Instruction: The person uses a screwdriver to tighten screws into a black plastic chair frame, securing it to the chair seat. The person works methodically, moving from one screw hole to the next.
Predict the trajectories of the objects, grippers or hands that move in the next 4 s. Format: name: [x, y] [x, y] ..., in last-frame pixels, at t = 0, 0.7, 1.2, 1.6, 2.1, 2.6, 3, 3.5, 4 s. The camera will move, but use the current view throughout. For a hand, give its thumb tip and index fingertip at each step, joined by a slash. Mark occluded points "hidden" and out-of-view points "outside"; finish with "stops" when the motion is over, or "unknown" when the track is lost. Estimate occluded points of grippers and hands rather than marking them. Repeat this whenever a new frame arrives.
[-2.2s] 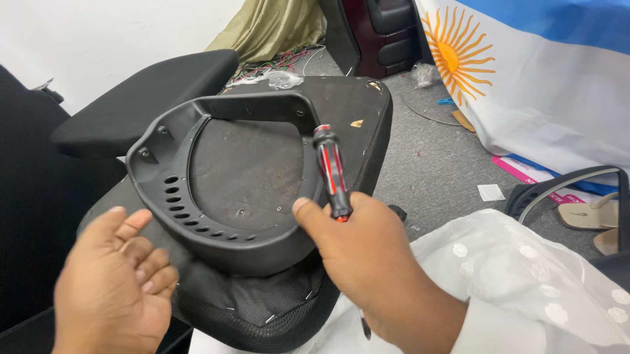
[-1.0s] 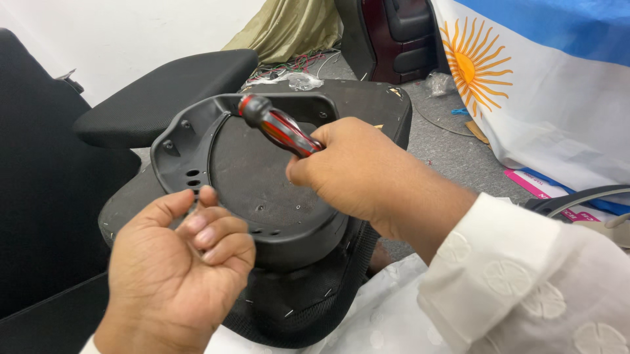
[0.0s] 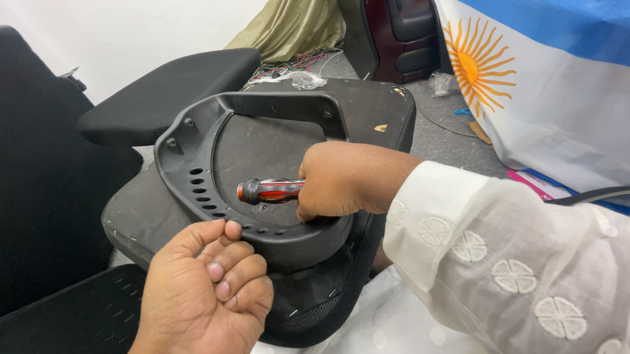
red and black screwdriver: [287, 191] [282, 139] [271, 107] [266, 108] [274, 111] [294, 109] [285, 117] [258, 132] [275, 130]
left hand: [221, 227]/[227, 232] [213, 201]/[224, 212] [287, 194]/[293, 187] [290, 192]/[295, 190] [303, 207]/[306, 207] [300, 220]/[298, 227] [304, 221]/[306, 227] [306, 225]/[311, 227] [311, 224]/[320, 220]
right hand: [305, 220]/[309, 209] [289, 153]/[294, 165] [260, 111]/[256, 96] [257, 122]/[256, 109] [262, 122]/[265, 112] [280, 118]/[292, 96] [256, 136]/[276, 75] [257, 155]/[248, 128] [251, 152]/[273, 126]

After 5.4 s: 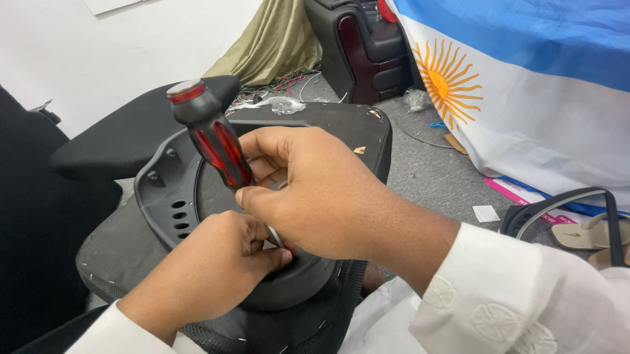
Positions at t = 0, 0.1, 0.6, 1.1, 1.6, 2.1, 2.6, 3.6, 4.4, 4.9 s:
red and black screwdriver: [234, 172] [238, 173] [237, 172] [239, 177] [237, 169] [243, 177] [249, 171] [240, 175] [243, 175] [246, 180]
left hand: [298, 255]/[298, 261] [283, 264]/[275, 265] [287, 259]/[276, 268] [287, 259]/[281, 268] [299, 252]/[300, 251] [295, 258]/[274, 259] [286, 264]/[261, 272] [292, 257]/[286, 265] [281, 265]/[268, 272] [283, 258]/[288, 264]
right hand: [238, 198]/[221, 167] [234, 205]/[228, 177] [242, 205]/[225, 185] [240, 199]/[217, 173] [229, 192]/[219, 153] [243, 213]/[264, 185] [247, 211]/[254, 179] [242, 202]/[224, 163] [244, 206]/[244, 179] [248, 211]/[242, 197]

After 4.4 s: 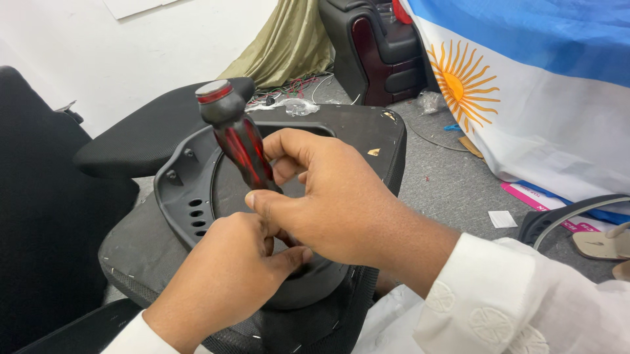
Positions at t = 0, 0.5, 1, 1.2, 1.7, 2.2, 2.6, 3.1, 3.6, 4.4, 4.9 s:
left hand: [292, 263]/[279, 270] [294, 257]/[298, 262] [303, 254]/[293, 257] [311, 249]/[302, 255] [329, 301]/[297, 268] [336, 296]/[317, 261] [346, 299]/[347, 247] [343, 297]/[319, 256] [348, 299]/[324, 251] [344, 296]/[322, 250] [342, 295]/[307, 263]
right hand: [258, 204]/[257, 178] [262, 209]/[256, 195] [240, 212]/[266, 189] [253, 203]/[236, 176] [260, 201]/[246, 175] [250, 200]/[265, 172] [253, 199]/[229, 54] [233, 187]/[200, 58] [260, 193]/[229, 78] [260, 194]/[220, 78] [252, 192]/[197, 63]

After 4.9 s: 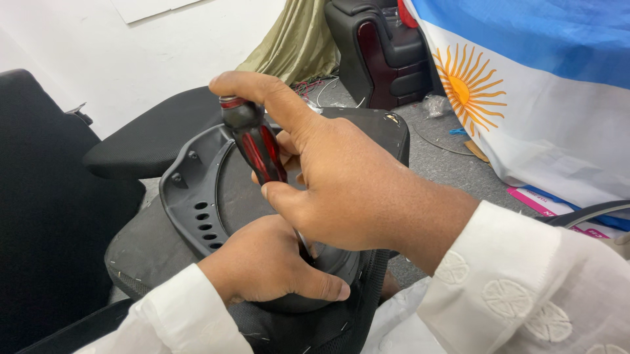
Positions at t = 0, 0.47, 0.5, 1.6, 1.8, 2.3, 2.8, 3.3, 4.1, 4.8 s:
red and black screwdriver: [270, 169] [272, 173] [272, 174] [274, 177] [270, 178] [277, 177] [283, 170] [279, 172] [276, 177] [272, 181]
left hand: [345, 295]/[310, 263] [344, 297]/[306, 269] [344, 299]/[307, 268] [343, 300]/[306, 269] [339, 302]/[308, 267] [339, 302]/[304, 278] [310, 316]/[294, 277] [324, 311]/[287, 290] [317, 312]/[291, 290] [318, 312]/[286, 292]
right hand: [258, 191]/[206, 67] [269, 201]/[230, 81] [274, 206]/[236, 88] [263, 208]/[231, 94] [263, 204]/[200, 85] [280, 204]/[251, 95] [295, 183]/[242, 75] [271, 197]/[242, 92] [266, 193]/[217, 81] [253, 210]/[226, 103]

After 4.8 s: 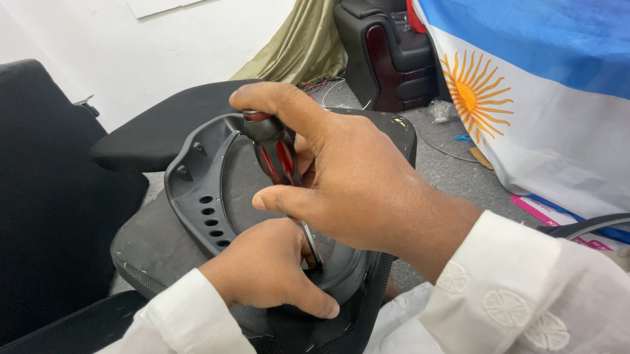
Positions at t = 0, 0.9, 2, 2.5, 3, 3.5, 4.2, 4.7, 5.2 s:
left hand: [324, 311]/[291, 290] [324, 317]/[302, 287] [333, 310]/[325, 257] [337, 313]/[333, 269] [340, 311]/[334, 259] [338, 313]/[334, 259] [322, 314]/[314, 281] [320, 310]/[310, 284] [320, 306]/[309, 274]
right hand: [265, 206]/[243, 98] [273, 207]/[245, 97] [279, 194]/[227, 77] [277, 194]/[231, 79] [278, 198]/[226, 84] [271, 192]/[226, 80] [268, 208]/[217, 84] [272, 191]/[227, 73] [274, 187]/[230, 65]

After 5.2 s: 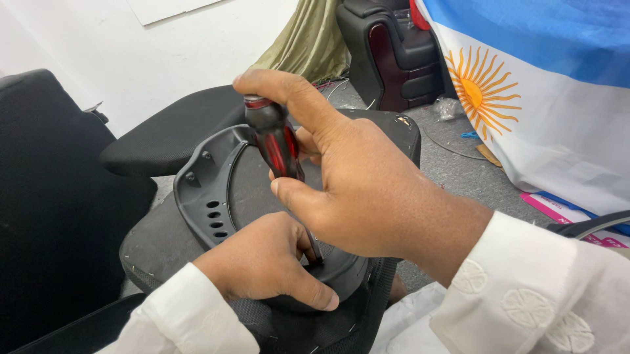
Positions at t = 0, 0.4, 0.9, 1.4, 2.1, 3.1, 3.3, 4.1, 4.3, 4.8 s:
red and black screwdriver: [286, 171] [335, 141] [394, 160] [403, 202] [307, 186] [311, 207] [307, 214] stops
black plastic chair frame: [270, 213] [276, 209] [282, 211] [274, 230] [280, 212] [275, 223] [278, 227] stops
black chair seat: [285, 234] [285, 234] [302, 237] [297, 236] [296, 230] stops
left hand: [325, 302]/[315, 272] [329, 295]/[313, 256] [326, 295]/[297, 262] [243, 334]/[245, 298] [238, 187]/[299, 182] [336, 255]/[312, 265] [338, 288]/[304, 277] [338, 282]/[325, 279] [339, 280]/[328, 270] [340, 280]/[327, 271]
right hand: [276, 185]/[229, 68] [312, 141]/[345, 29] [417, 139]/[409, 150] [418, 181]/[411, 190] [304, 224]/[305, 213] [324, 237]/[329, 222] [328, 238]/[335, 227] [326, 237]/[330, 222] [319, 239]/[323, 224] [327, 234]/[325, 218]

